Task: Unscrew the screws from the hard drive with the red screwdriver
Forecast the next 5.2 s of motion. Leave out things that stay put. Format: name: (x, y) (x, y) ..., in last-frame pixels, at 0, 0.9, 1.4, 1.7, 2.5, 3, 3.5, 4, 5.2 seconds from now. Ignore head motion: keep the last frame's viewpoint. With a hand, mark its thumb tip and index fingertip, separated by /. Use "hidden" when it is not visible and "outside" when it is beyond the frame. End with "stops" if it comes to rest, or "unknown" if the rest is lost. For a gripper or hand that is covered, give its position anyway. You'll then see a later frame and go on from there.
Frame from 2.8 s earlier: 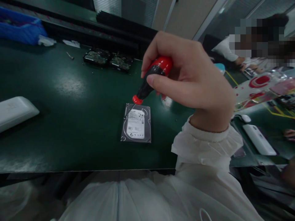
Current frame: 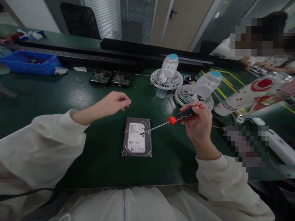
red and black screwdriver: (177, 118) (176, 119) (174, 120) (173, 122) (177, 110) (138, 120) (138, 120) (136, 121) (132, 122)
left hand: (130, 102)/(128, 105) (127, 151)/(126, 154) (128, 150)/(126, 152) (127, 149)/(125, 152) (118, 162)/(122, 158) (120, 161)/(123, 158) stops
right hand: (192, 108)/(192, 107) (196, 102)/(185, 104) (191, 104)/(185, 109) (187, 112)/(187, 110) (196, 95)/(185, 90) (144, 118)/(136, 94) (144, 112)/(135, 93) (140, 116)/(134, 96) (151, 113)/(118, 90)

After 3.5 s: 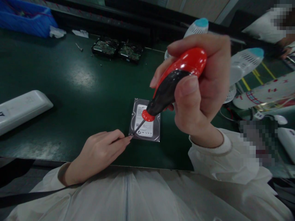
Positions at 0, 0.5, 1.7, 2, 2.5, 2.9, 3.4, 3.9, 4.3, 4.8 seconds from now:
red and black screwdriver: (164, 93) (160, 95) (157, 94) (159, 98) (161, 93) (162, 96) (165, 97) (166, 100) stops
right hand: (179, 78)/(167, 47) (170, 87)/(164, 53) unknown

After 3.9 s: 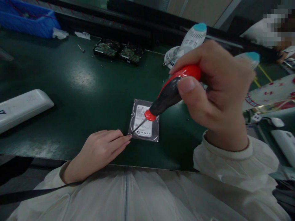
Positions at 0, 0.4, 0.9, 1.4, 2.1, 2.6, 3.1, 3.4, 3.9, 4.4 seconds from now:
red and black screwdriver: (164, 99) (163, 99) (163, 99) (165, 102) (165, 103) (167, 105) (167, 104) (168, 104) (162, 104) (161, 106)
right hand: (179, 83)/(169, 78) (179, 91)/(158, 62) (176, 98)/(161, 51) (176, 87)/(163, 71) (171, 80)/(162, 68) (184, 92)/(159, 74) (176, 94)/(169, 75) (188, 94)/(168, 73) (170, 101)/(182, 52) (192, 102)/(191, 50)

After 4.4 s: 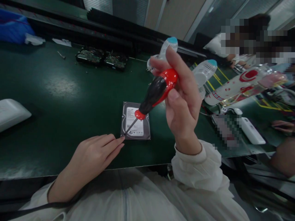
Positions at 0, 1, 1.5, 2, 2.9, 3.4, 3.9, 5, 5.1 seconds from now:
small metal screw: (124, 136) (120, 133) (120, 134) (123, 133) (129, 132) (128, 131) (125, 132) (122, 133) (122, 133)
right hand: (173, 95)/(166, 56) (172, 96)/(173, 53) (166, 92)/(164, 60) (167, 95)/(176, 55) (173, 99)/(176, 57) (166, 98)/(178, 65) (171, 98)/(173, 60) (170, 97)/(175, 58) (164, 98)/(174, 61)

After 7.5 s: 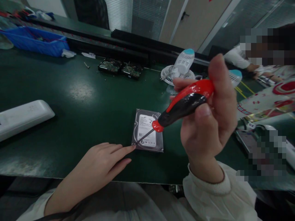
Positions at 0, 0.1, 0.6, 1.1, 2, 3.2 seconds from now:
right hand: (198, 115)/(222, 66) (198, 115)/(224, 66) (199, 115)/(216, 70) (193, 112)/(216, 68) unknown

